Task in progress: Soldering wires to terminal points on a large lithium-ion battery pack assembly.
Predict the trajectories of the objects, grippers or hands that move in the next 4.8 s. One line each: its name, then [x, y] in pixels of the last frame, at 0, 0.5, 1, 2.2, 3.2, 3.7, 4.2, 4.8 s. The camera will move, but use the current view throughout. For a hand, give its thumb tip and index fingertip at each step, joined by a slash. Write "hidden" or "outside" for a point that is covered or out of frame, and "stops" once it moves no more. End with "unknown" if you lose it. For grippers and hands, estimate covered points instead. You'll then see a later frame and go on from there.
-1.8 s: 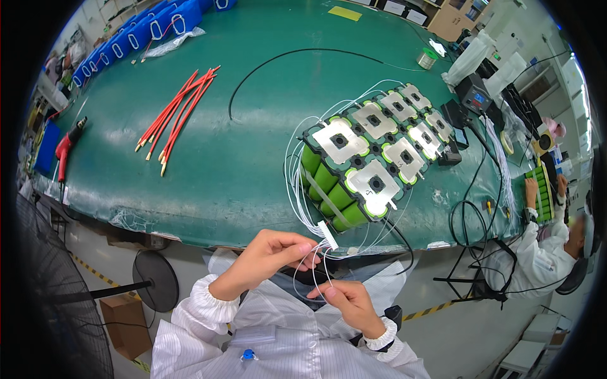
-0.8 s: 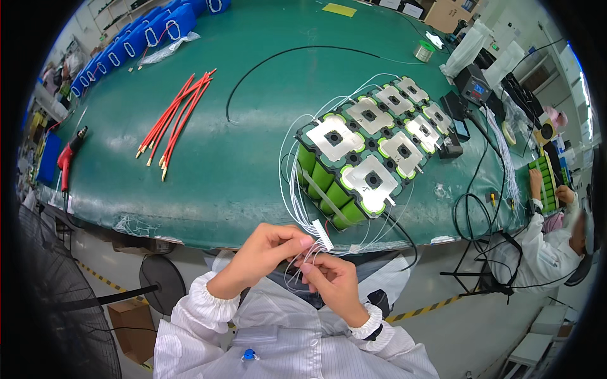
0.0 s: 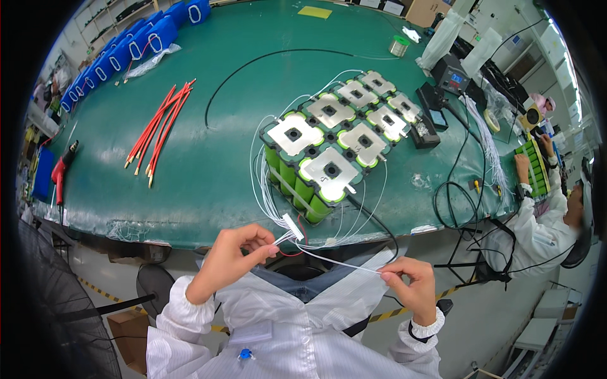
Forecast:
green lithium-ion battery pack: [336, 140] [336, 140] [339, 144] [348, 143] stops
black-handled soldering iron: [451, 111] [451, 111] [451, 111] [523, 126] [379, 170] [381, 170] [395, 156] [400, 150]
white wire harness with connector: [292, 233] [282, 226] [256, 209] [263, 175] stops
left hand: [275, 251]/[272, 246] [356, 267]/[357, 255] [321, 231]/[321, 228] [293, 197]/[301, 207] [290, 194]/[303, 204] [288, 194]/[302, 203] stops
right hand: [384, 275]/[382, 271] [411, 221]/[415, 199] [405, 158]/[415, 132] [533, 135]/[530, 127] [387, 187]/[385, 174] [390, 183]/[389, 170] [427, 166]/[424, 158] [435, 161]/[430, 153]

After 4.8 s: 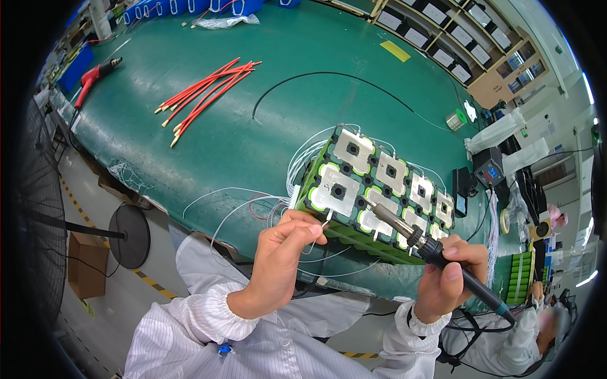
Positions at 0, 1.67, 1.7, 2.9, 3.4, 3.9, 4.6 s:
black-handled soldering iron: [436, 254] [485, 276] [484, 277] [474, 278] [462, 284] [451, 286] [443, 289]
white wire harness with connector: [290, 202] [282, 198] [281, 198] [277, 194] [283, 196] [296, 203] [293, 205]
left hand: [314, 230]/[323, 241] [257, 194]/[262, 187] [256, 194]/[261, 187] [242, 257]/[240, 242] [248, 310]/[259, 298] [340, 271]/[353, 255] [358, 256]/[360, 256]
right hand: [454, 267]/[451, 253] [498, 298]/[492, 283] [498, 298]/[492, 282] [486, 299]/[483, 281] [479, 301]/[473, 285] [469, 303]/[461, 288] [447, 291]/[444, 282]

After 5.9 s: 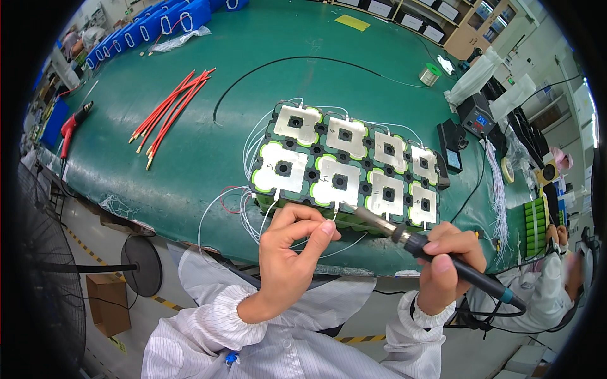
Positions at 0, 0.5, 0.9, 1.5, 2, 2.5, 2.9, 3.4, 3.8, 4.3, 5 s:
black-handled soldering iron: [434, 254] [440, 245] [441, 244] [445, 248] [444, 246] [487, 228] [502, 225] [496, 237] [474, 251] [485, 257] [487, 281]
white wire harness with connector: [249, 196] [250, 196] [251, 196] [250, 197] [250, 195] [247, 187] [247, 184] [250, 185] [244, 188] [252, 188] [250, 181]
left hand: [330, 228]/[334, 234] [329, 229]/[333, 235] [330, 228]/[334, 234] [329, 229]/[334, 234] [330, 230]/[333, 233] [328, 235]/[327, 230] [328, 243]/[327, 237] [326, 250]/[325, 246] [320, 256]/[321, 248] [223, 201]/[222, 186] [226, 194]/[230, 175]
right hand: [434, 259]/[431, 247] [461, 257]/[450, 243] [463, 258]/[453, 245] [468, 260]/[458, 246] [469, 259]/[457, 245] [511, 246]/[498, 231] [522, 246]/[514, 229] [519, 257]/[509, 242] [503, 272]/[488, 257] [509, 277]/[497, 261] [508, 303]/[499, 287]

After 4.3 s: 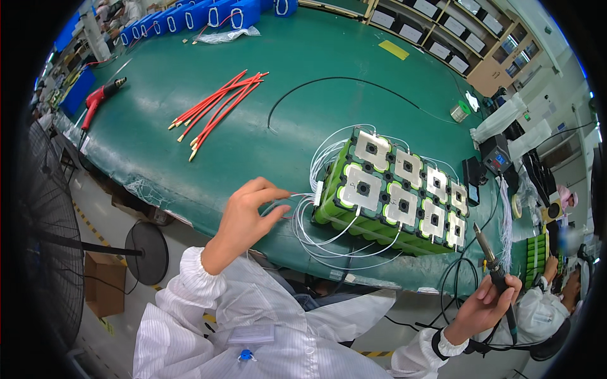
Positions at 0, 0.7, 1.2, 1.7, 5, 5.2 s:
black-handled soldering iron: [498, 277] [498, 296] [496, 291] [500, 284] [490, 267] [496, 265]
left hand: [282, 207]/[283, 193] [282, 201]/[289, 183] [284, 303]/[291, 297] [406, 281]/[413, 276] unknown
right hand: [515, 292]/[507, 280] [513, 313]/[507, 301] [510, 307]/[505, 291] [515, 298]/[507, 287] [503, 273]/[494, 269] [510, 273]/[499, 264]

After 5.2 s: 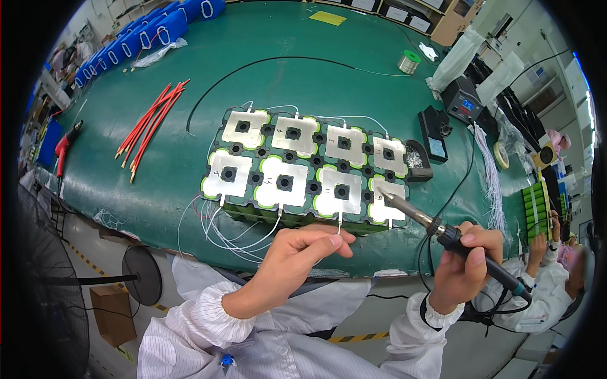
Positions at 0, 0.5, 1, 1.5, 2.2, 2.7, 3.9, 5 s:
black-handled soldering iron: [455, 241] [473, 253] [478, 271] [485, 265] [498, 268] [498, 270] hidden hidden
white wire harness with connector: hidden [215, 197] [202, 197] [168, 195] [230, 189] stops
right hand: [478, 253]/[463, 238] [490, 271]/[480, 254] [495, 288]/[488, 267] [503, 293]/[495, 267] [514, 284]/[506, 257] [497, 282]/[503, 268] unknown

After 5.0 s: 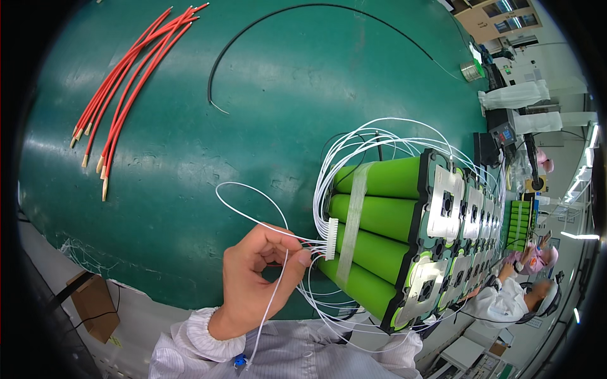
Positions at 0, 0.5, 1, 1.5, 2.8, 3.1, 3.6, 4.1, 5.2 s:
black-handled soldering iron: hidden hidden [473, 294] [495, 299] [507, 310] [504, 308] [502, 305] [502, 305] [511, 283]
white wire harness with connector: [326, 241] [319, 239] [426, 358] [410, 344] [386, 334] [401, 334] stops
left hand: [306, 253]/[294, 247] [255, 273]/[251, 260] outside [435, 322]/[436, 314] [454, 294]/[453, 292] [458, 289]/[455, 299] stops

